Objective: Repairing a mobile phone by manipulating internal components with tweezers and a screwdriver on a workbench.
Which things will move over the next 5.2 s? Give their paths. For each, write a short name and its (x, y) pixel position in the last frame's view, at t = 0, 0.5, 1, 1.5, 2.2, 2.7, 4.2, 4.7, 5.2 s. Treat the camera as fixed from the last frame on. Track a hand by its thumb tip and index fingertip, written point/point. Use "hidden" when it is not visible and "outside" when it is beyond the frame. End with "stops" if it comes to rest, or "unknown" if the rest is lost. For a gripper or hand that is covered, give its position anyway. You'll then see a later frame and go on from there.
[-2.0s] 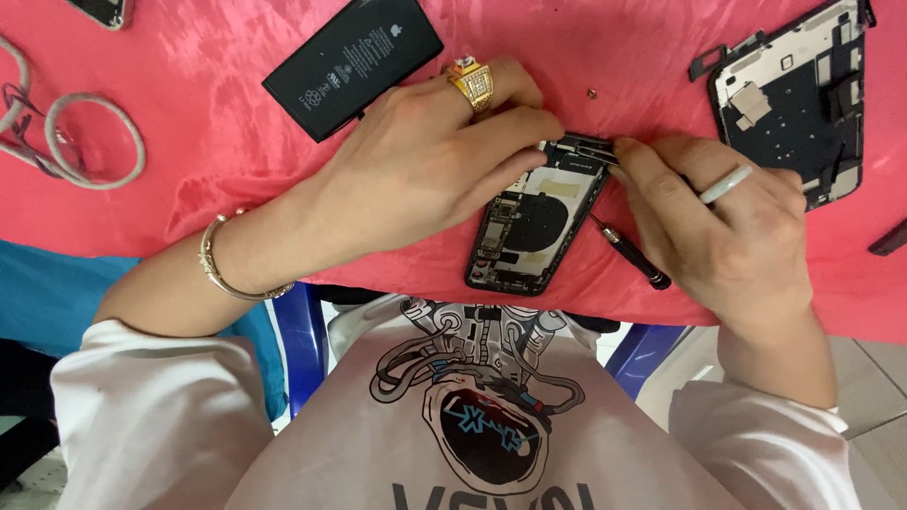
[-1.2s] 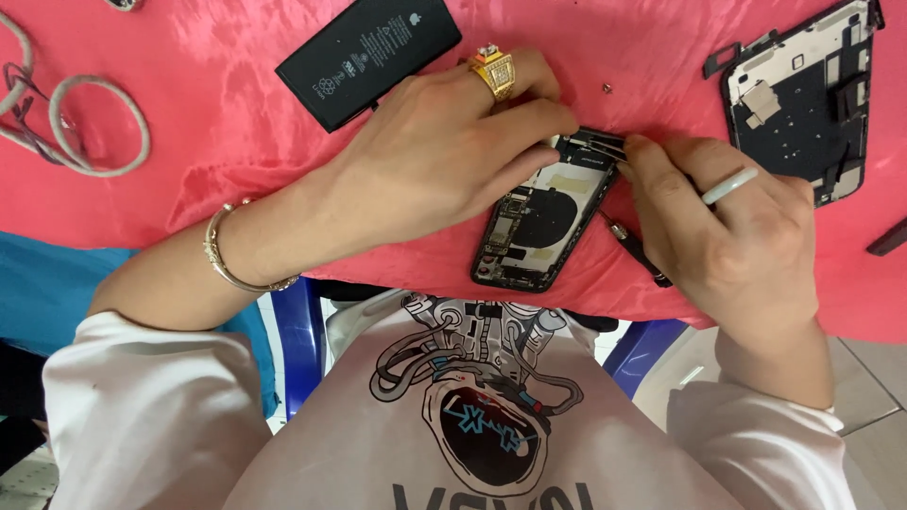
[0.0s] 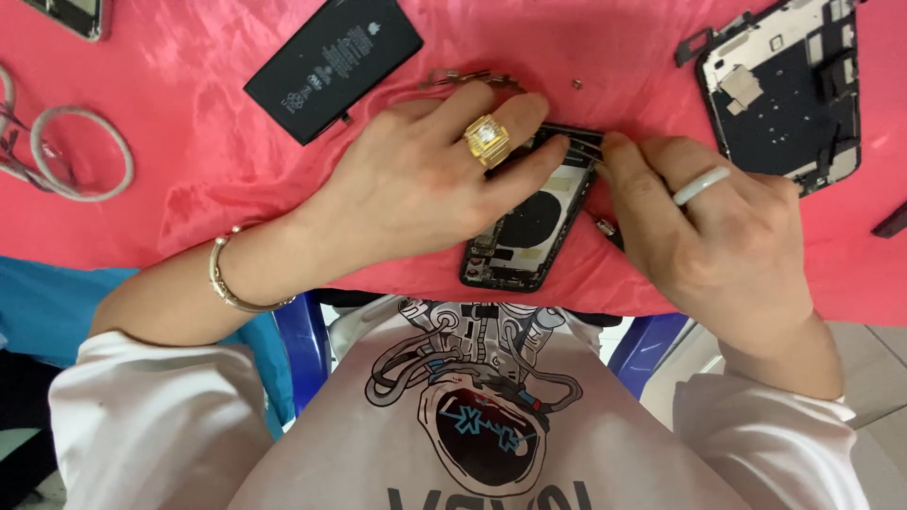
metal tweezers: (591, 152) (690, 155) (697, 162) (657, 174) stops
black precision screwdriver: (611, 232) (611, 232) (611, 232) (650, 247) (729, 186) (719, 167) (670, 160) (670, 166) (666, 175)
left hand: (513, 126)/(553, 139) (545, 129)/(577, 143) (536, 120)/(575, 137) (544, 161)/(545, 138) (527, 152)/(528, 132) (510, 127)/(517, 129) (496, 110)/(515, 125) stops
right hand: (629, 148)/(616, 137) (686, 162)/(693, 139) (691, 162)/(712, 147) (639, 249)/(666, 241) (667, 144)/(668, 154) (640, 170)/(673, 146) (624, 160)/(623, 136) (620, 166)/(623, 140) (627, 175)/(633, 148)

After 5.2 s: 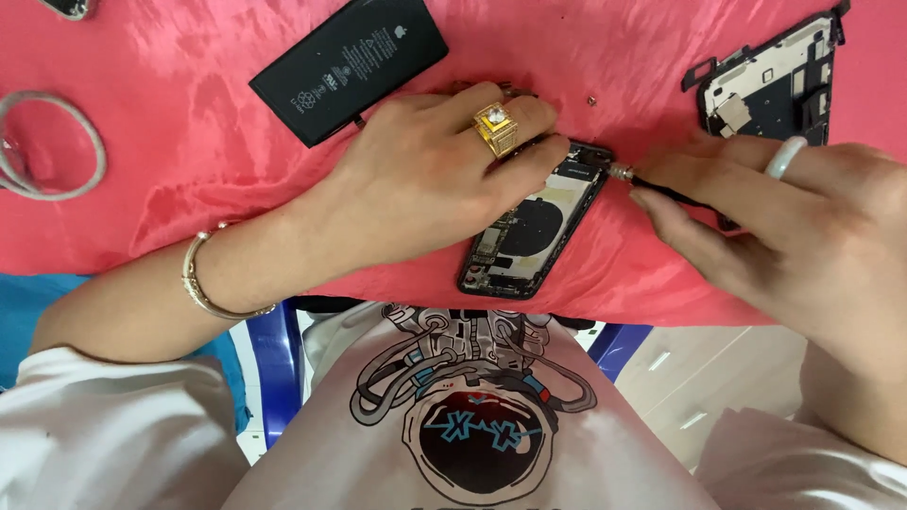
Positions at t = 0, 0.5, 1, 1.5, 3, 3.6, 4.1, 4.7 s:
metal tweezers: (669, 193) (669, 193) (670, 205) (624, 184) (600, 169) stops
black precision screwdriver: (673, 193) (689, 141) stops
left hand: (526, 129)/(546, 141) (543, 167)/(557, 145) (549, 177)/(558, 148) (542, 154)/(550, 141) stops
right hand: (645, 192)/(652, 167) (709, 141)/(720, 136) (687, 210)/(689, 200) (616, 178)/(634, 170) (607, 179)/(622, 177) (605, 175)/(618, 171) (603, 174)/(620, 168) (616, 161)/(622, 167)

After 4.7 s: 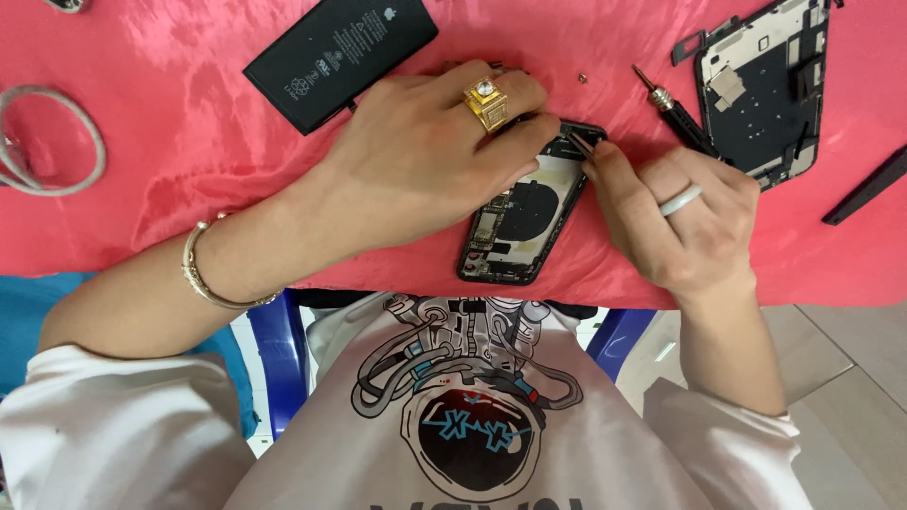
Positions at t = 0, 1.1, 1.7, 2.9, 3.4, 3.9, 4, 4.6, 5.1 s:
metal tweezers: (585, 147) (618, 164) (598, 151) (591, 156) stops
right hand: (602, 142)/(608, 146) (612, 165)/(630, 158) (608, 159)/(619, 146) (599, 163)/(621, 158) stops

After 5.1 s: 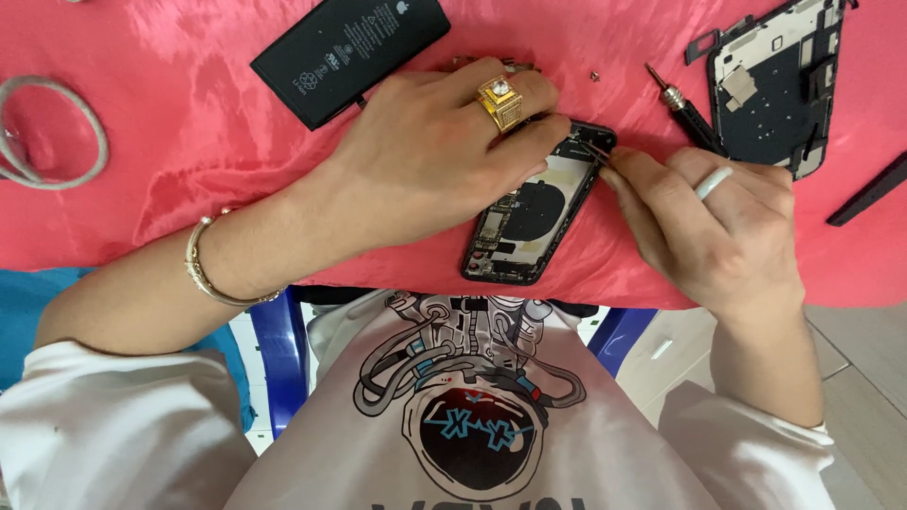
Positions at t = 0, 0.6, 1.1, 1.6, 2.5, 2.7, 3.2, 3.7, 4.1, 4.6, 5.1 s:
metal tweezers: (601, 154) (597, 153) (600, 151) (622, 159) (623, 157) (624, 155) (635, 147) (599, 149) (591, 146) (590, 146) (637, 203)
left hand: (537, 131)/(548, 121) (545, 134)/(551, 124) (541, 135)/(551, 123) (538, 130)/(548, 125) (537, 128)/(546, 122) (539, 129)/(544, 123) (539, 138)/(546, 122) (538, 136)/(543, 124) (537, 125)/(542, 126) (538, 130)/(548, 125) (593, 204)/(594, 191)
right hand: (608, 164)/(629, 157) (618, 148)/(626, 161) (609, 169)/(625, 156) (609, 163)/(623, 148) (604, 166)/(621, 143) (604, 165)/(618, 145) (607, 153)/(620, 144) (608, 164)/(624, 145) (625, 136)/(621, 154) (613, 146)/(624, 151) (639, 216)/(666, 189)

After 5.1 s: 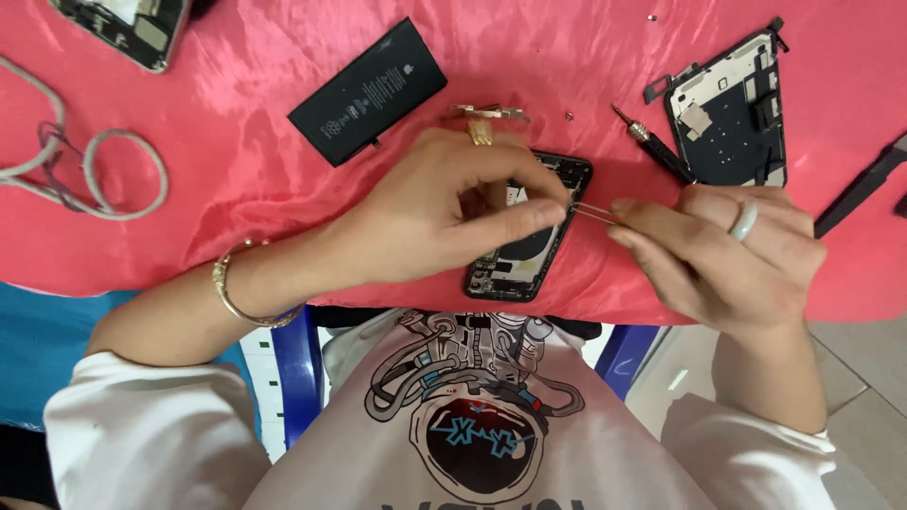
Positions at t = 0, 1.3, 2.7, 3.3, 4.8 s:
metal tweezers: (604, 215) (612, 246) (618, 215) (580, 177) (577, 174)
left hand: (562, 214)/(565, 206) (568, 228)/(581, 234) (552, 181)/(567, 178) (529, 163)/(544, 140) (530, 164)/(540, 146)
right hand: (606, 226)/(627, 203) (604, 253)/(623, 236) (620, 224)/(632, 214) (587, 185)/(601, 179) (585, 184)/(599, 173)

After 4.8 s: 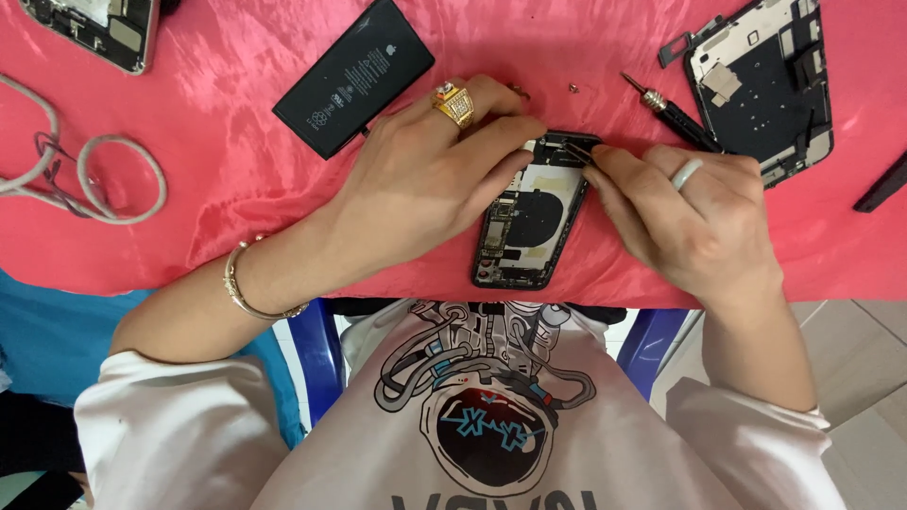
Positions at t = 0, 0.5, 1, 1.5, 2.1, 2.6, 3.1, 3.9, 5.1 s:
metal tweezers: (581, 154) (584, 155) (656, 198) (681, 223) hidden hidden hidden hidden hidden
black precision screwdriver: (677, 120) (677, 120) (677, 120) (708, 135) (669, 224) (670, 192) (668, 179) (656, 178) (651, 180)
left hand: (527, 148)/(537, 126) (525, 151)/(538, 128) (524, 151)/(540, 127) (535, 157)/(558, 134) (566, 241)/(581, 215) (532, 167)/(538, 133) (523, 146)/(518, 134) (513, 139)/(510, 131) (505, 139)/(513, 131)
right hand: (592, 164)/(608, 152) (593, 170)/(610, 151) (647, 190)/(669, 189) (759, 167)/(767, 154) (677, 251)/(670, 227) (635, 195)/(643, 177) (625, 172)/(647, 156) (617, 161)/(627, 151) (620, 164)/(628, 164)

